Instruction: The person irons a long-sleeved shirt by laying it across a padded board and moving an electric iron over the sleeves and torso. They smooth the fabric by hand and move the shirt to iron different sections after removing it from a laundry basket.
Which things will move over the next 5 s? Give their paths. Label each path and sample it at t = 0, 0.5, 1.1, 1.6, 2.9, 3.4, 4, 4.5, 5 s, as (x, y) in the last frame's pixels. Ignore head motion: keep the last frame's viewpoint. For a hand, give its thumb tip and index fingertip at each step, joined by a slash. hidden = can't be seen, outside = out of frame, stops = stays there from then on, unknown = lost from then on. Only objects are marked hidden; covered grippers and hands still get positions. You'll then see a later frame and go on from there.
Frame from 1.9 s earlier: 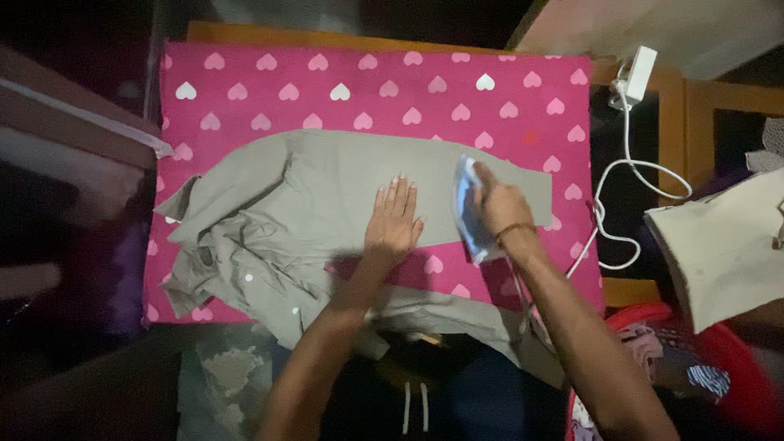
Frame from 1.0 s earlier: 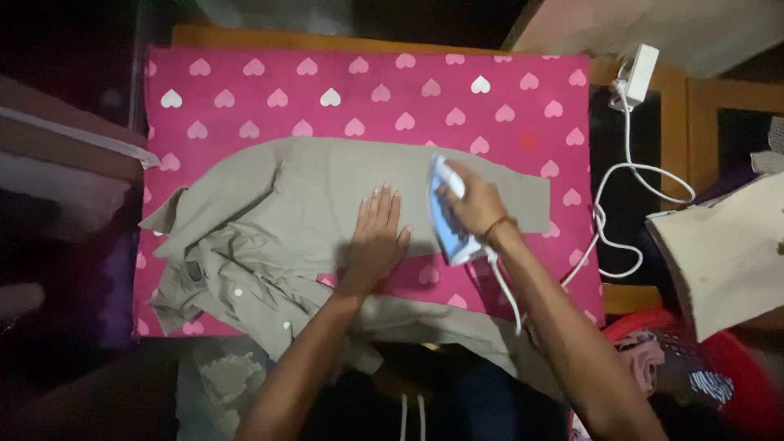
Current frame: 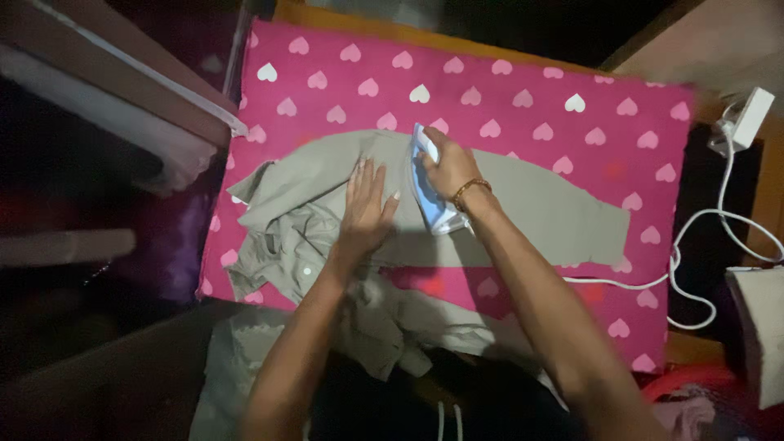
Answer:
gray long-sleeved shirt: (333, 220) (333, 220) (333, 220) (333, 220) (374, 208) (388, 268) (397, 240) (349, 237) (349, 237)
blue and white electric iron: (432, 184) (473, 245) (572, 240) (609, 261) (686, 299) (686, 299) (686, 299) (686, 299) (657, 292)
left hand: (395, 198)/(379, 168) (431, 208)/(415, 176) (507, 240)/(508, 204) (508, 241)/(511, 205) (385, 242)/(377, 223) (395, 242)/(373, 229) (427, 157)/(412, 126) (496, 250)/(491, 205) (498, 244)/(495, 203)
right hand: (420, 153)/(424, 123) (467, 223)/(468, 195) (575, 217)/(582, 190) (612, 242)/(620, 215) (574, 241)/(573, 234) (609, 272)/(611, 276) (601, 196)/(610, 181) (592, 241)/(644, 213) (661, 281)/(677, 248)

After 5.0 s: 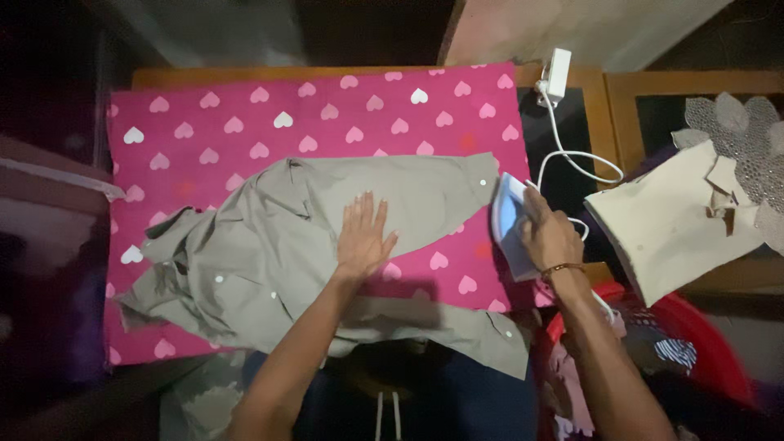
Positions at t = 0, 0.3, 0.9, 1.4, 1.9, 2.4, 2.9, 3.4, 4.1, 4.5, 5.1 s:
blue and white electric iron: (517, 229) (449, 230) (417, 225) (384, 219) (343, 208) (333, 206) (357, 232) (341, 250) (321, 233) (323, 245) (343, 227)
left hand: (397, 234)/(383, 199) (379, 236)/(359, 200) (352, 238)/(332, 202) (328, 236)/(305, 202) (292, 232)/(292, 213) (293, 259)/(287, 253) (313, 268)/(304, 240) (308, 259)/(305, 244) (302, 263)/(299, 251) (294, 246)/(295, 235) (287, 223)/(278, 206)
right hand: (526, 221)/(529, 190) (456, 216)/(449, 195) (427, 216)/(416, 192) (391, 206)/(380, 183) (342, 193)/(332, 172) (342, 189)/(325, 164) (366, 241)/(356, 204) (354, 242)/(334, 216) (334, 218)/(315, 193) (331, 276)/(322, 222) (357, 218)/(342, 192)

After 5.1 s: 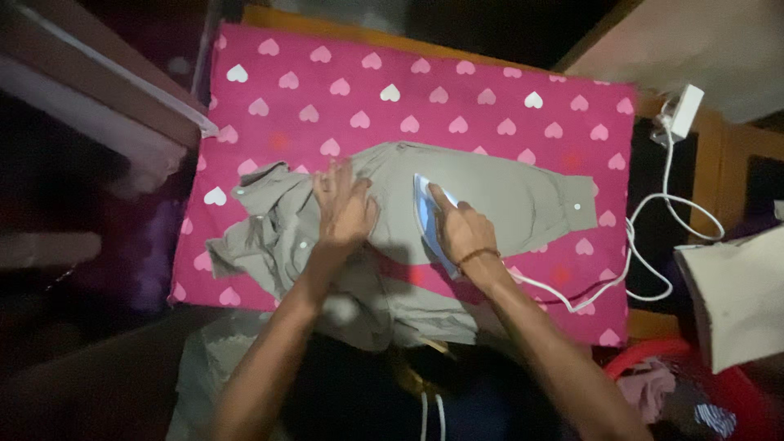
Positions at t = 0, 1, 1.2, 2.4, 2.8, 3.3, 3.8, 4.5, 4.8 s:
blue and white electric iron: (436, 223) (415, 215) (412, 233) (435, 238) (535, 259) (537, 230) (510, 210) (438, 212) (433, 189)
left hand: (372, 201)/(367, 182) (367, 200)/(368, 166) (369, 200)/(367, 164) (411, 202)/(404, 170) (465, 238)/(458, 199) (459, 235)/(454, 198) (428, 227)/(412, 191) (407, 216)/(395, 177) (400, 202)/(391, 169)
right hand: (443, 214)/(435, 184) (416, 204)/(402, 179) (419, 229)/(401, 196) (434, 250)/(419, 214) (550, 253)/(538, 222) (553, 213)/(545, 192) (515, 192)/(510, 177) (444, 200)/(430, 177) (436, 176)/(421, 150)

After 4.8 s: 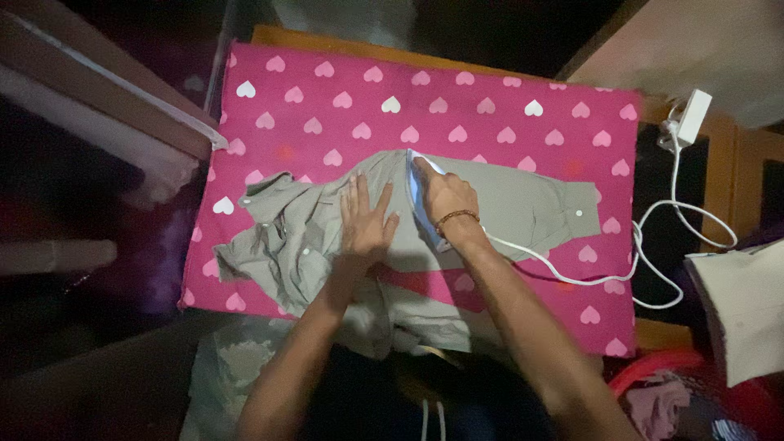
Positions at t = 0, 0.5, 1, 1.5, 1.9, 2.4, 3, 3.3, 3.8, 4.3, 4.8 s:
gray long-sleeved shirt: (333, 243) (333, 243) (333, 243) (333, 243) (333, 243) (333, 243) (366, 243) (371, 232) stops
blue and white electric iron: (429, 200) (418, 203) (414, 219) (426, 223) (420, 211) (452, 176) (470, 178) (486, 187) (522, 191) (437, 178) (433, 185)
left hand: (397, 213)/(387, 180) (384, 205)/(380, 180) (384, 206)/(379, 179) (391, 211)/(385, 185) (389, 209)/(384, 184) (385, 207)/(383, 187) (374, 176)/(359, 160) (394, 173)/(380, 154) (387, 164)/(379, 156) (381, 159)/(378, 153) (379, 170)/(374, 152)
right hand: (432, 186)/(416, 161) (424, 195)/(408, 168) (420, 222)/(401, 192) (437, 223)/(419, 193) (423, 200)/(405, 174) (457, 173)/(429, 154) (458, 180)/(459, 158) (472, 188)/(477, 170) (505, 190)/(512, 171) (421, 176)/(430, 159) (418, 179)/(427, 164)

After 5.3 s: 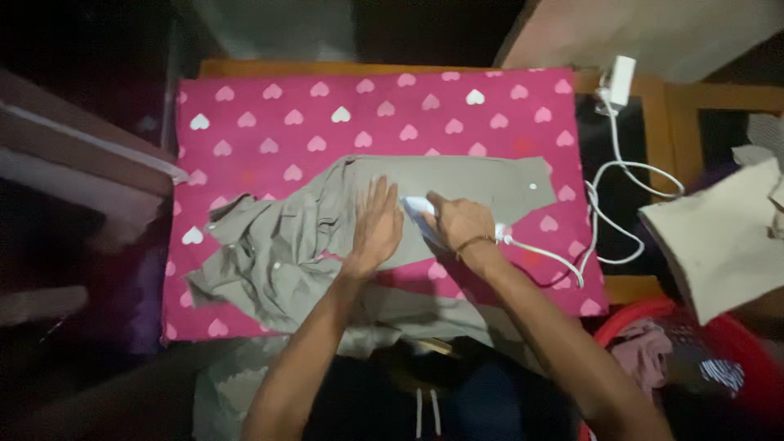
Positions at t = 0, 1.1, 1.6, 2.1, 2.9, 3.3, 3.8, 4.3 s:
gray long-sleeved shirt: (337, 243) (337, 243) (337, 243) (337, 243) (337, 243) (340, 241) (370, 228) (362, 221)
blue and white electric iron: (434, 219) (658, 230) (637, 202) (643, 194) (631, 193) stops
left hand: (401, 212)/(393, 183) (559, 257)/(560, 219) (598, 258)/(600, 222) (597, 252)/(605, 214) (401, 288)/(387, 268) (368, 281)/(361, 274) (357, 182)/(350, 181) (236, 155)/(227, 158)
right hand: (423, 213)/(431, 199) (641, 243)/(663, 243) (611, 219)/(628, 215) (606, 211)/(633, 212) (429, 284)/(443, 264) (426, 301)/(429, 281) (499, 195)/(504, 184) (475, 226)/(485, 210)

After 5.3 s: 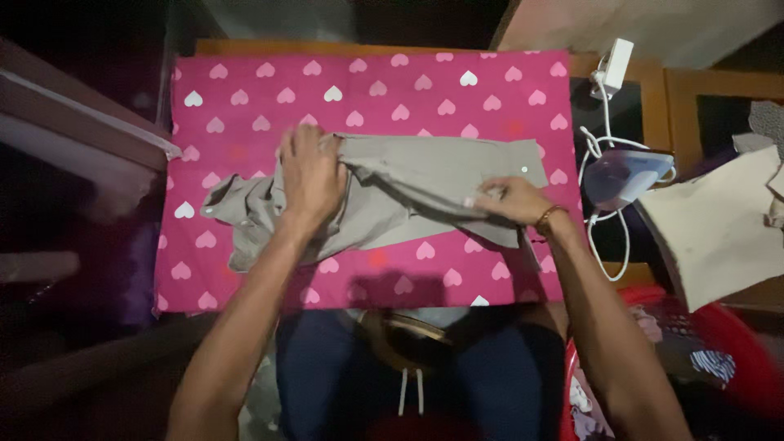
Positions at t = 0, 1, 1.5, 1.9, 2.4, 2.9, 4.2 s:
gray long-sleeved shirt: (358, 202) (338, 207) (351, 213) (315, 187) (295, 185) (312, 210) (328, 193)
left hand: (343, 166)/(337, 146) (401, 241)/(397, 247) (349, 171)/(327, 132) (238, 127)/(210, 110) (377, 213)/(371, 193) (336, 190)/(314, 199) (382, 277)/(370, 261)
right hand: (480, 203)/(487, 198) (457, 170)/(446, 165) (493, 185)/(502, 200) (490, 165)/(491, 162) (513, 198)/(524, 179) (528, 213)/(535, 203) (546, 198)/(582, 193)

